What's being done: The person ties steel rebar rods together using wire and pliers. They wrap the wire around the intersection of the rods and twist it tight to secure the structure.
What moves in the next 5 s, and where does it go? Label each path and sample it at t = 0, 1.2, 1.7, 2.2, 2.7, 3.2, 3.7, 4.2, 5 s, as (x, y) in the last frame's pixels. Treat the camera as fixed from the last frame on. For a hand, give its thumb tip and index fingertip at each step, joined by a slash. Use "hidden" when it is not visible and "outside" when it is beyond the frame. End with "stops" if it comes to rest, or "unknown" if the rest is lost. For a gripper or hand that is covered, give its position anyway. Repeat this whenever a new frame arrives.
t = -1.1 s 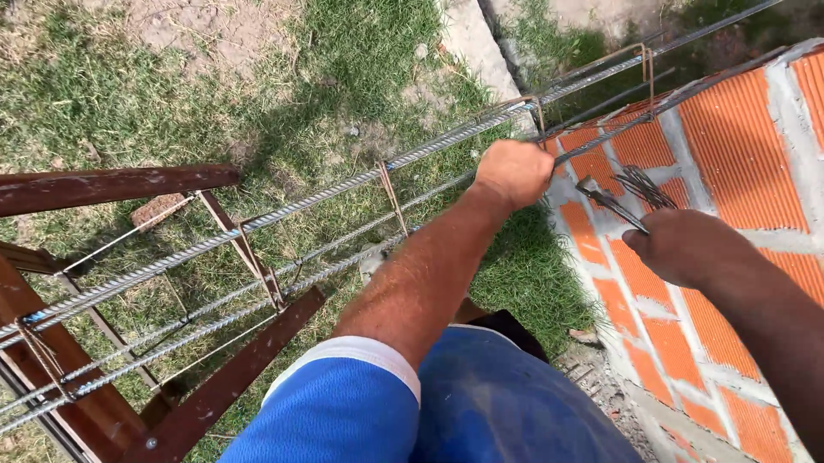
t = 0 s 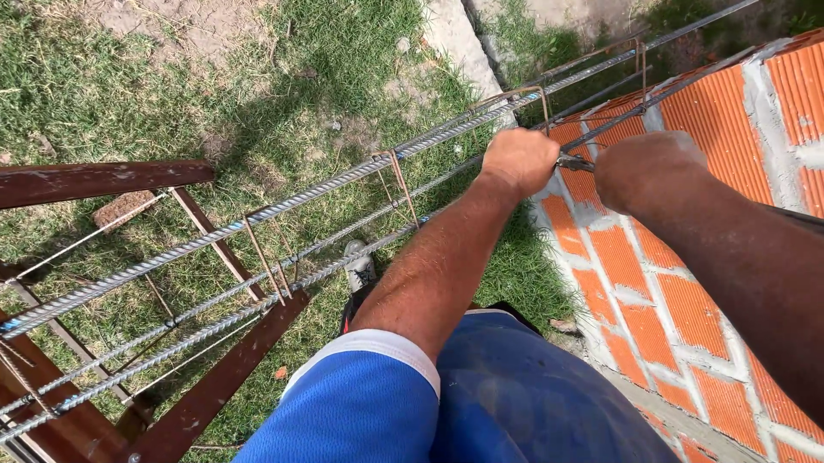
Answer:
long-handled steel pliers: (605, 170) (626, 175) (632, 179) (637, 181) (630, 187) (635, 188) (630, 190) (626, 180) (632, 180)
coil of tie wire: hidden (609, 207) (548, 235) stops
right hand: (627, 191)/(621, 195) (619, 190)/(632, 190) (614, 199)/(628, 203) (620, 191)/(646, 218) (616, 201)/(647, 222) (613, 196)/(634, 217) (605, 200)/(627, 228) (605, 193)/(632, 214) (606, 189)/(634, 212)

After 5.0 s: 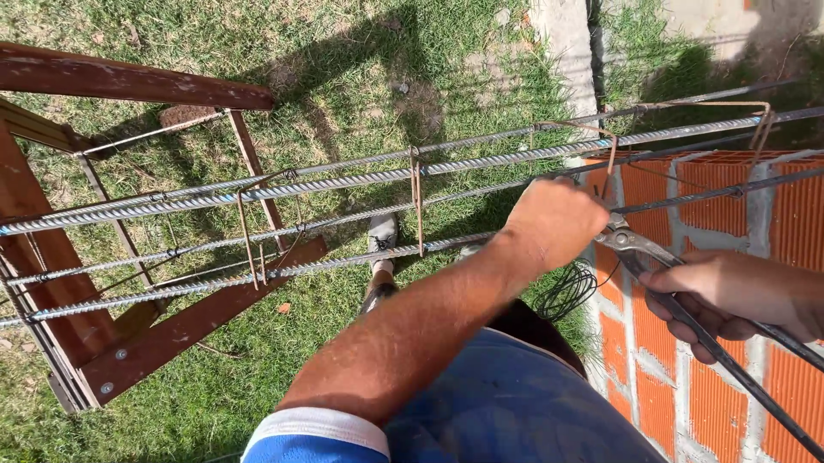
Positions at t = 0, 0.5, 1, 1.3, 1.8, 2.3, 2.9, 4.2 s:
long-handled steel pliers: (676, 280) (688, 278) (678, 285) (666, 296) (680, 321) (704, 323) (660, 312) (650, 304)
coil of tie wire: (566, 291) (566, 291) (566, 298) (506, 307) (483, 259) (511, 189) (745, 210) (487, 162)
left hand: (582, 230)/(588, 230) (822, 381)/(811, 410) outside outside/(804, 460) outside outside outside (673, 435)/(699, 375)
right hand: (640, 279)/(662, 318) (648, 277)/(678, 320) (636, 267)/(655, 293) (620, 295)/(631, 260) (639, 305)/(643, 294) (637, 293)/(628, 291) (611, 269)/(593, 273) (605, 274)/(608, 279)

